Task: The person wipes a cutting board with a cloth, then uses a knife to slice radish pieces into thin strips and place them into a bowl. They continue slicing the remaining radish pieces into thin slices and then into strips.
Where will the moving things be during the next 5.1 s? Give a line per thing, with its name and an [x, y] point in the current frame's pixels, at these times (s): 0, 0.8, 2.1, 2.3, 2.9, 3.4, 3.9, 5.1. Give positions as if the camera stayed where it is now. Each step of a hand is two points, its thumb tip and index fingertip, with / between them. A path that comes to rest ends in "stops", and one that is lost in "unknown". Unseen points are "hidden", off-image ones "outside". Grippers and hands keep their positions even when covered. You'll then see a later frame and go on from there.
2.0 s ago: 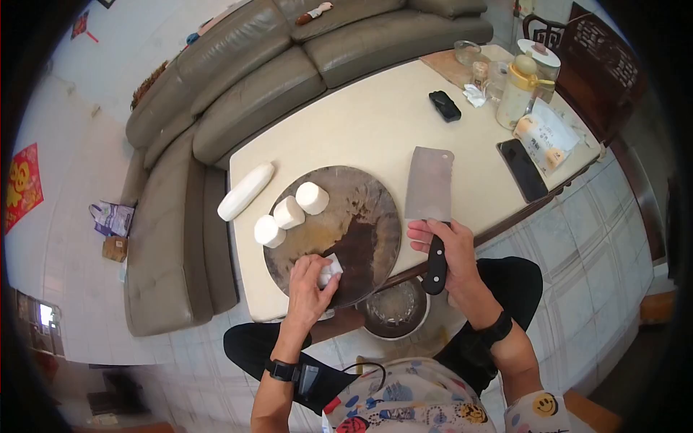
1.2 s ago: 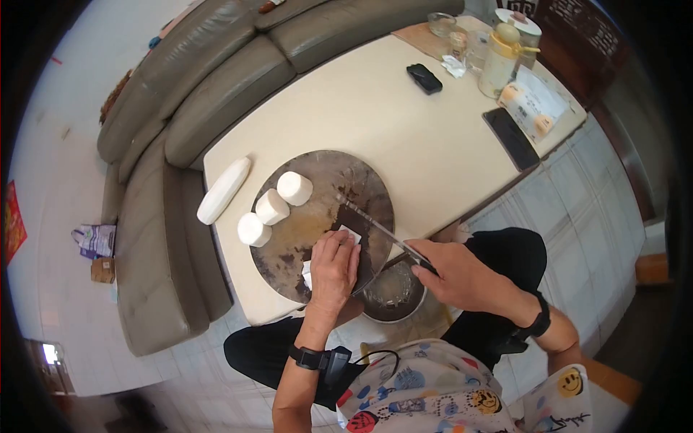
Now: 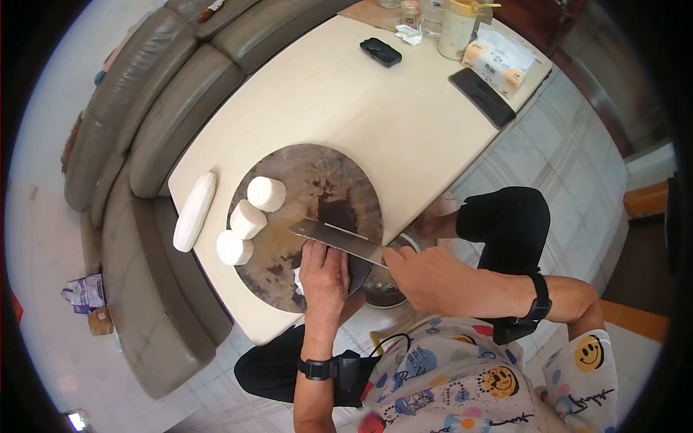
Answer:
steel cleaver with black handle: [346, 242] [337, 241] [318, 237] [341, 249] [343, 251] [337, 250] stops
right hand: [410, 282]/[406, 270] [396, 284]/[388, 267] [374, 276]/[367, 261] [404, 292]/[400, 278] [408, 293]/[402, 279] [399, 290]/[392, 275] [398, 289]/[392, 274] [394, 286]/[394, 276]

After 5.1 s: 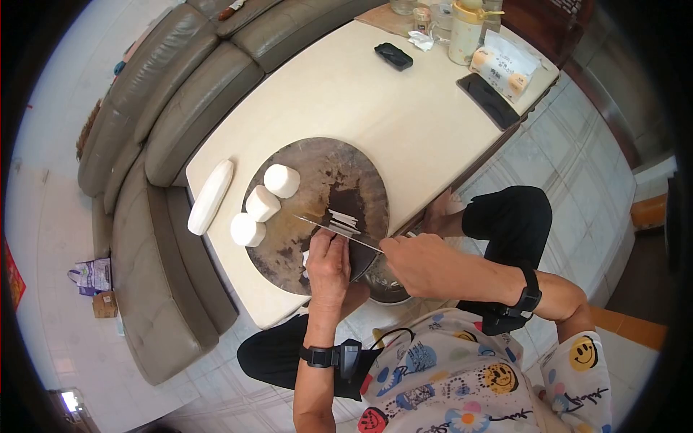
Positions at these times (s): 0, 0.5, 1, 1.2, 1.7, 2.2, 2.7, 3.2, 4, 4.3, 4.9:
steel cleaver with black handle: [344, 235] [341, 228] [333, 230] [349, 225] [348, 230] [344, 215] [350, 213] [351, 213] [349, 209] [351, 236] [356, 240]
flat white radish slice: [306, 258] [306, 258] [306, 258] [306, 258] [306, 258] [306, 258] [315, 262] [313, 259] [343, 234] stops
bunch of thin radish strips: [343, 222] [343, 222] [343, 222] [343, 222] [343, 222] [349, 220] [355, 207] [355, 213] stops
left hand: [343, 243]/[342, 236] [344, 241]/[344, 233] [343, 242]/[342, 235] [343, 240]/[343, 233] [343, 240]/[343, 233] [342, 243]/[324, 231] [323, 249]/[316, 236] [307, 260]/[302, 247] [333, 230]/[336, 220] [347, 247]/[348, 237] [348, 250]/[347, 240]
right hand: [397, 268]/[398, 258] [386, 257]/[393, 249] [377, 256]/[382, 248] [387, 252]/[394, 245] [399, 260]/[402, 251] [381, 246]/[388, 238] [390, 243]/[397, 237] [392, 244]/[395, 235] [390, 244]/[396, 238] [408, 273]/[405, 260] [416, 284]/[409, 268]

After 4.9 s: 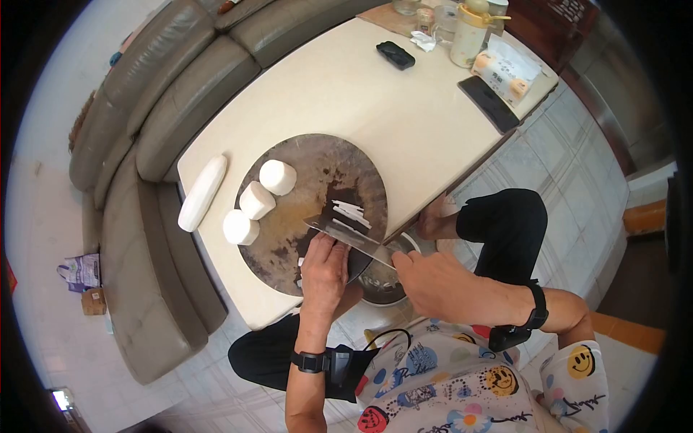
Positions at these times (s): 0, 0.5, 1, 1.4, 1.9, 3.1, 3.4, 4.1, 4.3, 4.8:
steel cleaver with black handle: [355, 240] [326, 224] [333, 236] [338, 238] [334, 241] [334, 243] [324, 238] [331, 233] [340, 245] [334, 234]
left hand: [345, 250]/[344, 240] [346, 251]/[345, 241] [346, 254]/[345, 242] [345, 254]/[345, 243] [343, 252]/[341, 242] [343, 258]/[340, 246] [343, 260]/[340, 248] [343, 258]/[339, 247] [342, 258]/[338, 248] [340, 257]/[332, 251]
right hand: [416, 286]/[409, 271] [375, 263]/[373, 249] [390, 281]/[384, 266] [397, 282]/[393, 271] [380, 273]/[384, 263] [384, 279]/[384, 266] [372, 270]/[370, 260] [377, 270]/[376, 258] [386, 278]/[391, 269] [377, 268]/[384, 259]

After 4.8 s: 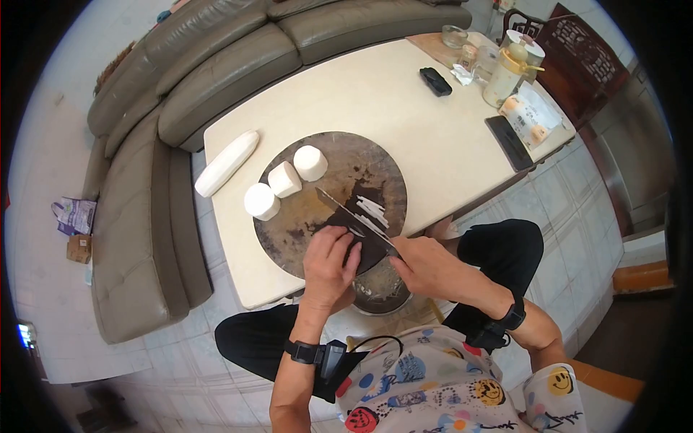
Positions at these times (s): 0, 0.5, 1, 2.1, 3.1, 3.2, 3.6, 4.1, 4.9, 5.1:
steel cleaver with black handle: [358, 223] [368, 209] [372, 211] [359, 227] [348, 219] [357, 218] [361, 229] [367, 228] [362, 222] [353, 213]
flat white radish slice: [320, 248] [325, 249] [359, 225] hidden hidden hidden hidden hidden hidden hidden
left hand: [357, 248]/[352, 239] [333, 257]/[319, 240] [362, 231]/[354, 220] [361, 238]/[359, 227] stops
right hand: [392, 262]/[399, 256] [402, 249]/[410, 245] [403, 251]/[408, 245] [401, 266]/[403, 256] [388, 260]/[389, 250] [392, 257]/[394, 248] [406, 275]/[406, 266] [406, 269]/[409, 260] [403, 262]/[408, 255] [385, 252]/[390, 243]

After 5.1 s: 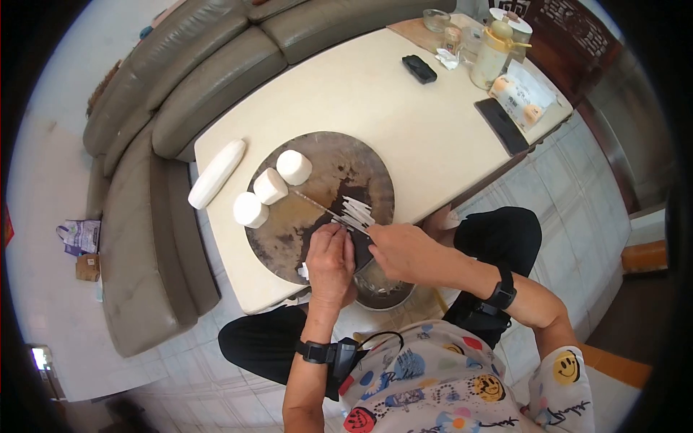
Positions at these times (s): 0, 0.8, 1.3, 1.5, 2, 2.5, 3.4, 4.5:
steel cleaver with black handle: [336, 215] [340, 197] [366, 186] [368, 215] [372, 233] [368, 233] [377, 230] [409, 251]
left hand: [346, 238]/[344, 230] [310, 200]/[320, 183] [301, 218]/[305, 210] [326, 234]/[325, 227] [335, 241]/[336, 227] [335, 240]/[337, 227] [328, 232]/[327, 223] [352, 227]/[337, 220]
right hand: [372, 253]/[377, 242] [383, 222]/[389, 235] [407, 219]/[416, 231] [417, 251]/[421, 245] [417, 264]/[410, 252] [414, 269]/[411, 257] [412, 261]/[420, 256] [437, 277]/[443, 291]

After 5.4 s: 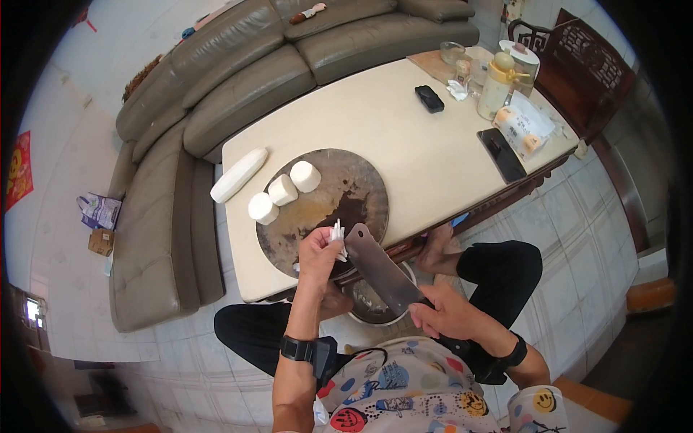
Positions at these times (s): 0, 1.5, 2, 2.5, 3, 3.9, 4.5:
steel cleaver with black handle: [384, 274] [430, 197] [426, 197] [425, 197] [431, 198] [426, 200] [366, 206]
small white radish slab: [298, 267] [298, 267] [298, 267] [298, 267] [298, 267] [298, 267] [324, 261]
left hand: [340, 242]/[340, 232] [368, 292]/[370, 286] [375, 293]/[379, 287] [354, 266]/[356, 244] [369, 294]/[379, 282] [359, 289]/[361, 280] [325, 265]/[318, 246]
right hand: [411, 310]/[420, 320] [468, 223]/[460, 233] [462, 225]/[456, 236] [460, 225]/[456, 238] [463, 226]/[460, 239] [461, 230]/[458, 241] [402, 235]/[399, 239]

